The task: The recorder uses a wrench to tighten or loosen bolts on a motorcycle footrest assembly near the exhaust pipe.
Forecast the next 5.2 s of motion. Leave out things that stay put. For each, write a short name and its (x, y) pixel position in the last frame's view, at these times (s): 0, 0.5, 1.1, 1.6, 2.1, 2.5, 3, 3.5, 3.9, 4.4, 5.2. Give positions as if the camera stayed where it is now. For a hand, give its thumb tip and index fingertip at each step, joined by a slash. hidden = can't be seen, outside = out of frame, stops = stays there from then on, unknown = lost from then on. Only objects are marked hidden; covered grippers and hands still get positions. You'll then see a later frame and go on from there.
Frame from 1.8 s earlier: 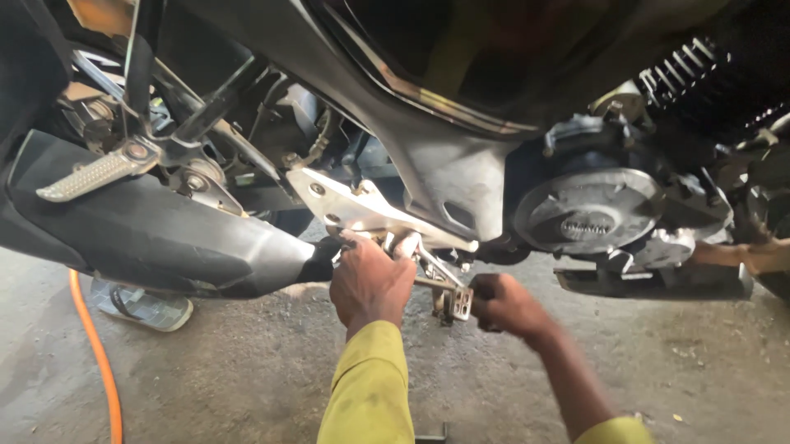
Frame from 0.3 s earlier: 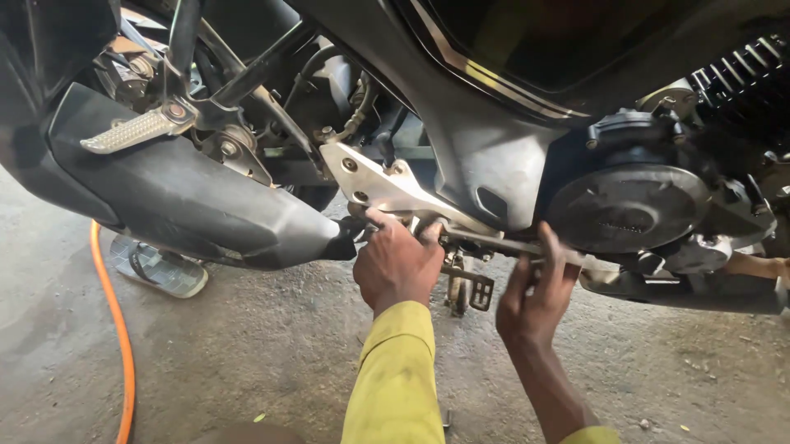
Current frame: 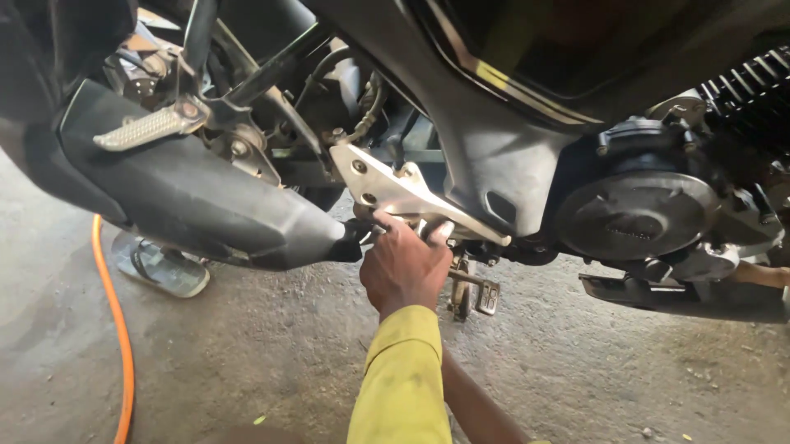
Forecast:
silver offset ring spanner: (505, 260) (475, 268) (474, 166) (517, 269) (480, 256) (465, 259) (473, 254) (473, 258) (469, 255) (469, 258) (503, 271)
left hand: (444, 236)/(389, 225) (445, 231)/(383, 218) (423, 217)/(399, 229) (451, 224)/(394, 221) (443, 230)/(393, 223) (458, 226)/(393, 221) (460, 229)/(385, 213) (470, 228)/(401, 227) (464, 225)/(396, 226) (456, 227)/(399, 215) (471, 228)/(398, 230)
right hand: (413, 332)/(420, 320) (491, 291)/(490, 291) (427, 237)/(469, 158) (469, 281)/(545, 243) (467, 279)/(486, 288) (449, 282)/(477, 281) (465, 258)/(469, 258) (463, 263)/(462, 258) (463, 263)/(467, 256) (458, 258)/(477, 260) (468, 270)/(479, 262)

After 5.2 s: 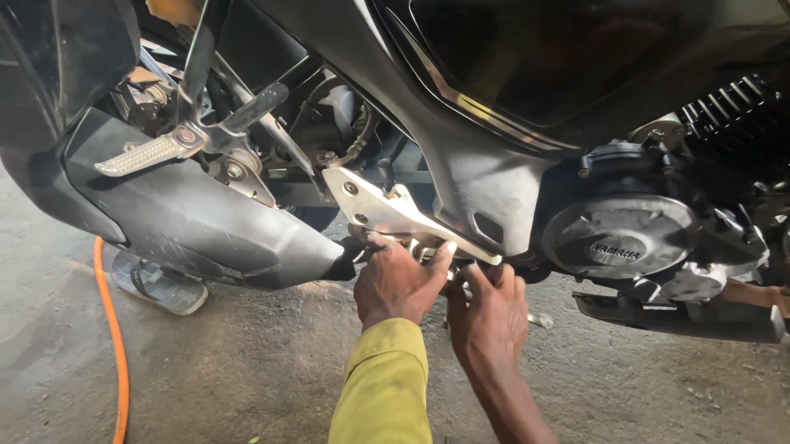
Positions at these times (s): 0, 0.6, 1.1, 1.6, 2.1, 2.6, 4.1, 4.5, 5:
silver offset ring spanner: (484, 289) (519, 278) (529, 274) (521, 287) (474, 259) (511, 255) (481, 238) (486, 237) (508, 249)
left hand: (452, 247)/(382, 248) (444, 263)/(395, 253) (438, 255)/(380, 241) (431, 240)/(380, 239) (424, 248)/(410, 259) (435, 243)/(397, 239) (447, 258)/(432, 259) (434, 261)/(429, 256) (441, 261)/(429, 253)
right hand: (450, 287)/(462, 280) (472, 273)/(463, 263) (483, 279)/(460, 260) (465, 270)/(448, 254) (464, 273)/(454, 268) (549, 263)/(538, 252) (481, 232)/(468, 193) (493, 232)/(490, 207) (546, 256)/(534, 235)

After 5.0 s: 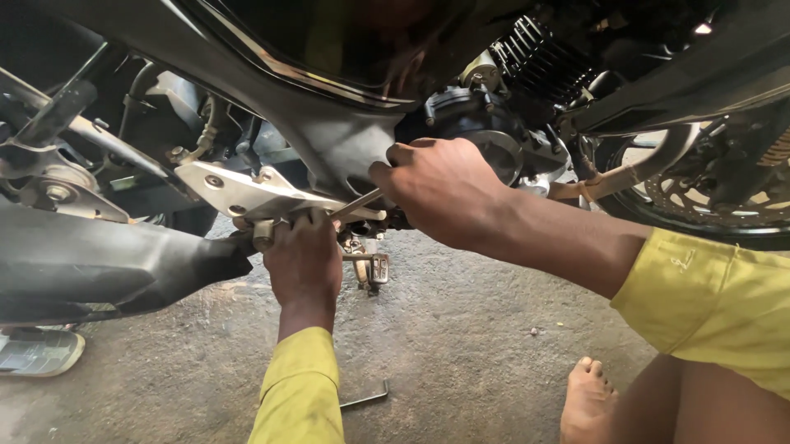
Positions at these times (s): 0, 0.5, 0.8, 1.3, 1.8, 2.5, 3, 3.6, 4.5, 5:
silver offset ring spanner: (377, 195) (378, 203) (397, 211) (384, 209) (395, 212) (394, 238) (371, 250) (399, 209) (383, 195) (391, 222)
left hand: (331, 227)/(318, 224) (320, 229)/(318, 225) (314, 228)/(315, 224) (318, 229)/(316, 222) (320, 233)/(318, 222) (322, 228)/(307, 231) (320, 228)/(318, 222) (327, 223)/(322, 222) (321, 231)/(313, 228) (315, 220)/(307, 221)
right hand: (407, 191)/(394, 177) (406, 203)/(396, 189) (434, 205)/(409, 197) (411, 200)/(393, 194) (419, 214)/(407, 207) (412, 243)/(397, 234) (377, 256)/(369, 250) (395, 218)/(394, 222) (375, 211)/(376, 210) (378, 230)/(377, 232)

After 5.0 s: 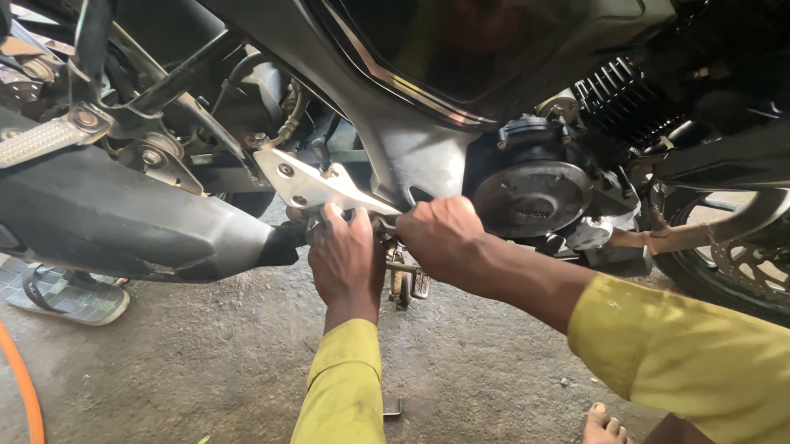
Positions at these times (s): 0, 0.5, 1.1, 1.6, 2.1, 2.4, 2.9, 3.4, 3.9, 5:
silver offset ring spanner: (438, 232) (410, 253) (439, 219) (412, 256) (425, 229) (439, 224) (448, 225) (413, 254) (419, 210) (437, 256)
left hand: (366, 217)/(358, 217) (374, 231)/(361, 223) (365, 224)/(357, 218) (372, 229)/(365, 223) (369, 235)/(366, 224) (365, 235)/(364, 226) (369, 235)/(362, 223) (367, 234)/(366, 225) (365, 231)/(361, 220) (359, 219)/(356, 216)
right hand: (424, 238)/(422, 239) (402, 258)/(393, 245) (405, 243)/(406, 239) (398, 257)/(400, 250) (388, 238)/(395, 240) (389, 240)/(387, 235) (393, 236)/(395, 231) (402, 252)/(400, 252) (376, 229)/(380, 230) (390, 251)/(393, 234)

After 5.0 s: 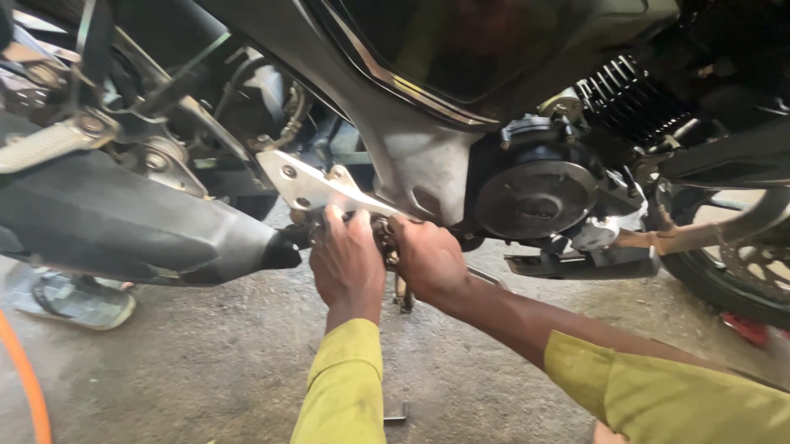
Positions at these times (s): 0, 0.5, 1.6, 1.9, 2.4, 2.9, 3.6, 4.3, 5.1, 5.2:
silver offset ring spanner: (442, 257) (421, 215) (452, 215) (447, 215) (443, 218) (458, 234) (423, 251) (448, 215) (453, 235) (445, 225)
right hand: (394, 252)/(398, 235) (379, 231)/(385, 234) (393, 233)/(402, 234) (398, 235)/(398, 235) (393, 238)/(399, 239) (398, 237)/(396, 227) (400, 247)/(399, 240) (392, 234)/(399, 237) stops

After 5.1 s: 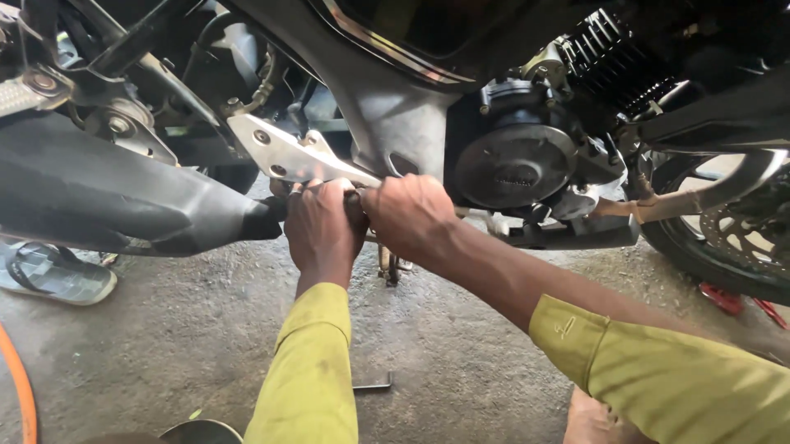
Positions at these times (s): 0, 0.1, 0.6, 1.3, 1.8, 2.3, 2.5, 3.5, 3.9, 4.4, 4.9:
silver offset ring spanner: (434, 210) (426, 199) (421, 191) (433, 223) (396, 226) (405, 221) (436, 196) (410, 234) stops
right hand: (379, 214)/(385, 215) (374, 209)/(382, 213) (365, 207)/(374, 214) (371, 221)/(372, 207) (374, 218)/(367, 209) (378, 229)/(379, 214) (375, 201)/(380, 197) (370, 205)/(371, 203) (356, 218)/(371, 206) (356, 220)/(376, 208) (355, 222)/(369, 203)

